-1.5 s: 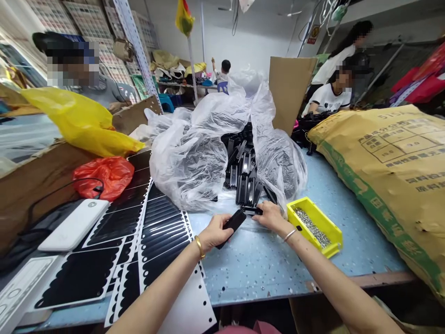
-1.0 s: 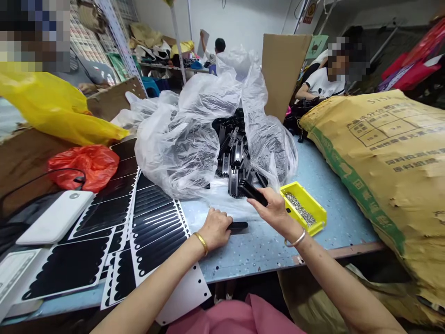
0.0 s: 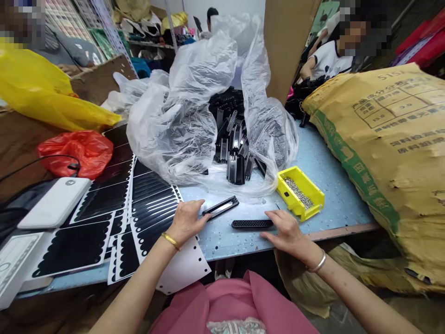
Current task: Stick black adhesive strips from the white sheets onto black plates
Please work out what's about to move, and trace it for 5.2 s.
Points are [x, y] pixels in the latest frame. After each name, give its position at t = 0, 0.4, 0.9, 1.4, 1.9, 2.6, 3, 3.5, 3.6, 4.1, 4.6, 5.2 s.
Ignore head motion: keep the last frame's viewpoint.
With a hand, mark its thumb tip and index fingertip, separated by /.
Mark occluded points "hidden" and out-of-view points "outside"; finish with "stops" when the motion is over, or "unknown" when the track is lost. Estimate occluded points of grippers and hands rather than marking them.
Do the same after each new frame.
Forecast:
black patterned plate: [220, 208] [220, 208] [225, 215] [224, 212] [228, 207] [228, 207] [228, 207] [228, 207] [228, 207] [228, 207] [228, 207] [224, 196]
black patterned plate: [252, 224] [251, 225] [246, 233] [231, 220] [229, 212] [229, 213] [229, 213] [229, 213] [229, 213] [229, 213] [229, 213] [225, 200]
black patterned plate: hidden hidden hidden hidden hidden [229, 164] [211, 172] [219, 208] [223, 213] [236, 237] [231, 221] [225, 207]
left hand: [209, 213]/[206, 204] [212, 213]/[212, 209] [212, 222]/[218, 211] [202, 225]/[206, 212] [212, 222]/[217, 209] [235, 170]/[231, 168] [214, 171]/[221, 172] [220, 207]/[230, 207] [227, 219]/[231, 212] [214, 242]/[214, 243] [215, 226]/[207, 224] [213, 215]/[211, 202]
right hand: [261, 232]/[263, 214] [264, 225]/[262, 224] [255, 236]/[257, 228] [245, 224]/[245, 213] [242, 218]/[243, 208] [234, 178]/[241, 175] [234, 171]/[236, 169] [235, 194]/[231, 178] [239, 201]/[232, 193] [248, 235]/[245, 233] [246, 223]/[248, 220] [242, 212]/[238, 204]

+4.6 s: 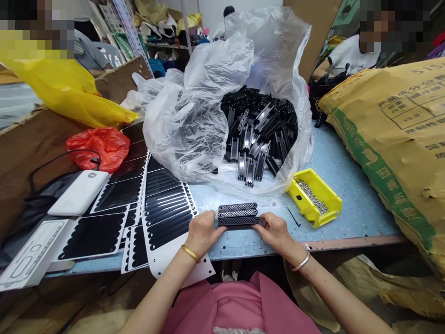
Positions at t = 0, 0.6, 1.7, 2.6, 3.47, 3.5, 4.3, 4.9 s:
black patterned plate: [237, 208] [233, 195] stops
black patterned plate: [238, 213] [234, 200] stops
black patterned plate: [239, 221] [233, 207] stops
black patterned plate: hidden hidden [249, 204] [234, 214] stops
black patterned plate: hidden hidden hidden hidden [262, 167] [262, 167] [240, 232] [237, 220]
left hand: [222, 225]/[215, 222] [221, 214]/[220, 201] [231, 205]/[229, 188] [216, 220]/[220, 203] [221, 208]/[219, 194] [222, 208]/[220, 194] [226, 233]/[228, 226] [217, 225]/[214, 226]
right hand: [255, 224]/[256, 222] [251, 213]/[247, 204] [259, 218]/[256, 219] [250, 216]/[247, 204] [260, 176]/[262, 178] [260, 178]/[262, 180] [252, 234]/[251, 230] [252, 223]/[258, 226]

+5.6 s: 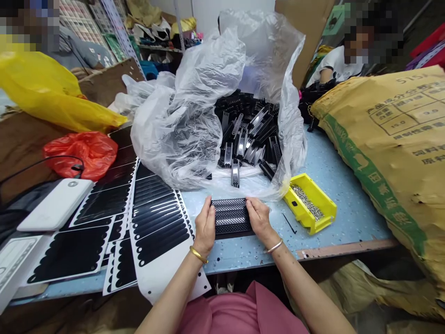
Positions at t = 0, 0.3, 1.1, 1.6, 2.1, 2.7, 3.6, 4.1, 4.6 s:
pinch of small silver metal fasteners: hidden hidden hidden hidden hidden [305, 198] [223, 205] [229, 207] [229, 207]
left hand: [214, 204]/[212, 195] [209, 203]/[211, 195] [200, 207]/[205, 200] [227, 197]/[222, 187] [219, 186]/[219, 184] [219, 191]/[223, 188] [216, 212]/[225, 203] [207, 206]/[211, 196] [207, 205]/[212, 203]
right hand: [249, 200]/[242, 200] [252, 192]/[247, 194] [252, 206]/[246, 203] [305, 206]/[306, 205] [302, 206]/[302, 209] [304, 203]/[303, 208] [227, 208]/[223, 211] [242, 207]/[238, 208] [239, 199]/[235, 200]

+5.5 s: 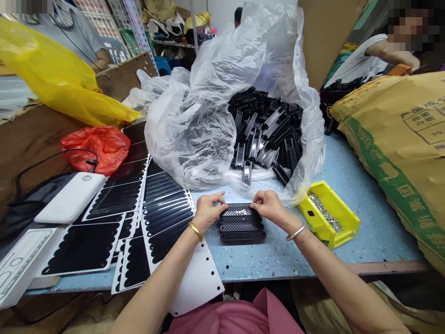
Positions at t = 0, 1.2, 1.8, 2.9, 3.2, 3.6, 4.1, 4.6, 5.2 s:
left hand: [226, 205]/[228, 206] [225, 206]/[224, 208] [225, 206]/[223, 208] [233, 207]/[225, 194] [230, 205]/[222, 194] [235, 209]/[224, 197] [228, 210]/[223, 199] [227, 212]/[224, 205] [229, 212]/[226, 206]
right hand: [252, 205]/[252, 206] [256, 206]/[255, 207] [254, 206]/[255, 206] [248, 210]/[251, 209] [247, 212]/[253, 215] [254, 211]/[261, 212] stops

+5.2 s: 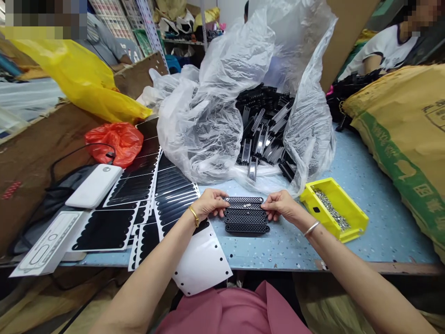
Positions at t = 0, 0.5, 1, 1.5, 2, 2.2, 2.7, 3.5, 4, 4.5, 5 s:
left hand: [233, 204]/[231, 198] [229, 199]/[223, 191] [244, 206]/[244, 210] [234, 213]/[236, 211] [235, 210]/[226, 219] [232, 209]/[224, 218] [232, 209]/[224, 217] [234, 213]/[225, 216] [233, 212]/[224, 215] [233, 215]/[225, 215] [234, 211]/[225, 214]
right hand: [259, 207]/[267, 209] [260, 202]/[263, 206] [252, 205]/[247, 206] [259, 213]/[255, 211] [256, 210]/[263, 219] [258, 210]/[263, 218] [261, 212]/[267, 215] stops

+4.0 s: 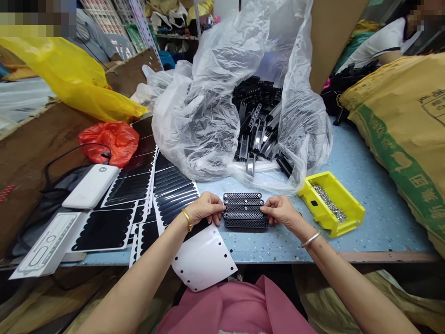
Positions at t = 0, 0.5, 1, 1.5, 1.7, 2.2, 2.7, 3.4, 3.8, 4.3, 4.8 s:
left hand: [231, 209]/[222, 212] [231, 211]/[223, 211] [232, 207]/[223, 211] [230, 208]/[223, 209] [229, 208]/[223, 209] [230, 209]/[222, 208] [231, 209]/[223, 209] [238, 206]/[240, 206] [244, 207]/[245, 212] [232, 215]/[236, 218] [228, 211]/[232, 212]
right hand: [258, 208]/[266, 212] [259, 208]/[265, 212] [259, 208]/[266, 211] [259, 208]/[266, 212] [259, 208]/[266, 211] [258, 208]/[265, 211] [259, 208]/[265, 211] [256, 197]/[252, 198] [251, 201]/[248, 206] [255, 214]/[252, 218] [260, 210]/[256, 214]

